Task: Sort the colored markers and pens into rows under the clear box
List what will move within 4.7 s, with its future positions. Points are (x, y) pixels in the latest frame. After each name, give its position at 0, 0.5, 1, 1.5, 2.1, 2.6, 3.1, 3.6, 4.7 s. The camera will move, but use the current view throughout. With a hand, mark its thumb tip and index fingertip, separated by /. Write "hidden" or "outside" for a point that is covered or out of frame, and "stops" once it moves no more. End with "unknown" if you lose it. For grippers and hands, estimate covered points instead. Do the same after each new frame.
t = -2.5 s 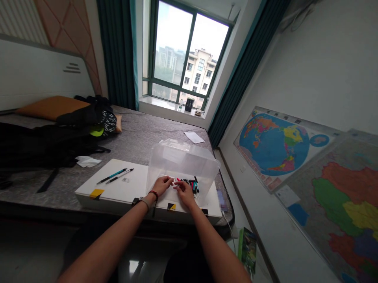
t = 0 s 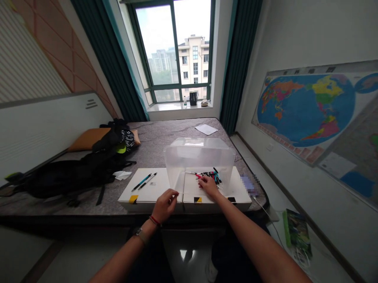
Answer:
black and grey pen: (148, 182) (151, 177) (152, 181) (194, 190) (188, 182) (194, 180) stops
left hand: (177, 199)/(179, 196) (155, 178)/(155, 175) (155, 180)/(155, 179) (196, 194)/(198, 189) (195, 183)/(198, 179) (196, 182)/(196, 180) stops

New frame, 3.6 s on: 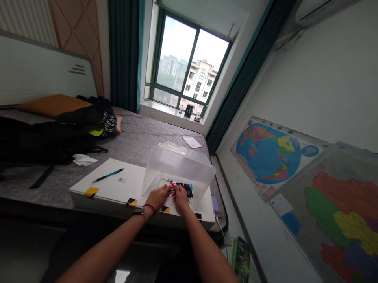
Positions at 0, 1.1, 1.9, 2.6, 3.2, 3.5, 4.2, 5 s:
right hand: (177, 185)/(175, 191) (176, 186)/(175, 191) (175, 188)/(176, 188) (174, 188)/(173, 190) (178, 185)/(182, 180) (175, 186)/(177, 188) (177, 185)/(176, 190) (178, 185)/(175, 194)

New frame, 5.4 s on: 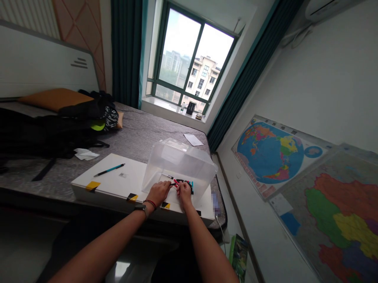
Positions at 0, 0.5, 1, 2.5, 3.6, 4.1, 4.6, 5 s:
right hand: (181, 181)/(181, 187) (176, 182)/(175, 191) (175, 183)/(175, 189) (176, 185)/(176, 185) (176, 186)/(176, 186) (177, 185)/(177, 185) (184, 181)/(184, 183) (182, 182)/(183, 182)

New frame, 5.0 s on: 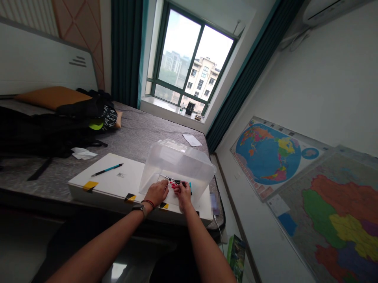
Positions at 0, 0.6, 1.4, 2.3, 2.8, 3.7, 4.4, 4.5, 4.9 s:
left hand: (167, 187)/(168, 186) (168, 186)/(167, 185) (167, 185)/(167, 184) (168, 186)/(168, 187) (168, 186)/(170, 178) (170, 188)/(169, 183) (166, 189)/(173, 179) (166, 188)/(171, 178) (166, 187)/(170, 181)
right hand: (181, 183)/(182, 183) (178, 185)/(180, 182) (175, 184)/(177, 182) (183, 181)/(180, 185) (176, 184)/(176, 180) (176, 184)/(175, 186) (169, 188)/(170, 186) (169, 188)/(171, 186) (173, 185)/(173, 187)

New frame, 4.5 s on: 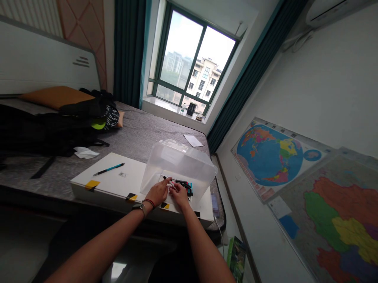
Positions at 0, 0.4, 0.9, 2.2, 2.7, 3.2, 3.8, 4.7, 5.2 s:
left hand: (166, 188)/(172, 178) (167, 187)/(170, 181) (170, 191)/(173, 187) (170, 187)/(170, 187) (170, 187)/(170, 187) (169, 186)/(169, 186) (169, 187)/(170, 186) (167, 190)/(173, 182) (167, 190)/(173, 177)
right hand: (170, 188)/(171, 186) (173, 185)/(173, 187) (176, 183)/(174, 187) (174, 190)/(174, 186) (178, 190)/(175, 189) (178, 175)/(175, 174) (172, 185)/(173, 188) (180, 182)/(178, 180) (172, 186)/(171, 188)

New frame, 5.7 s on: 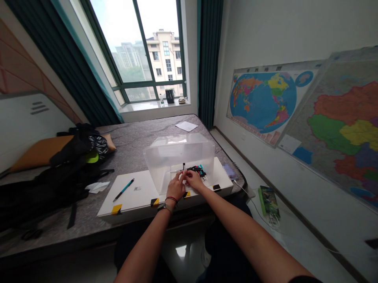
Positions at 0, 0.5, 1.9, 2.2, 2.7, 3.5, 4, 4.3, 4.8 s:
teal and black pen: (124, 190) (124, 190) (128, 191) (124, 193) (179, 174) stops
left hand: (181, 185)/(186, 171) (181, 180)/(183, 177) (133, 186)/(130, 186) (130, 189)/(123, 186) (182, 176)/(185, 174) (179, 177)/(180, 172) (119, 190)/(111, 191) (122, 192)/(110, 195) (122, 188)/(110, 188)
right hand: (183, 176)/(184, 176) (184, 174)/(186, 175) (185, 174)/(187, 176) (185, 172)/(187, 176) (189, 168)/(190, 181) (182, 172)/(185, 181) (185, 171)/(186, 179) stops

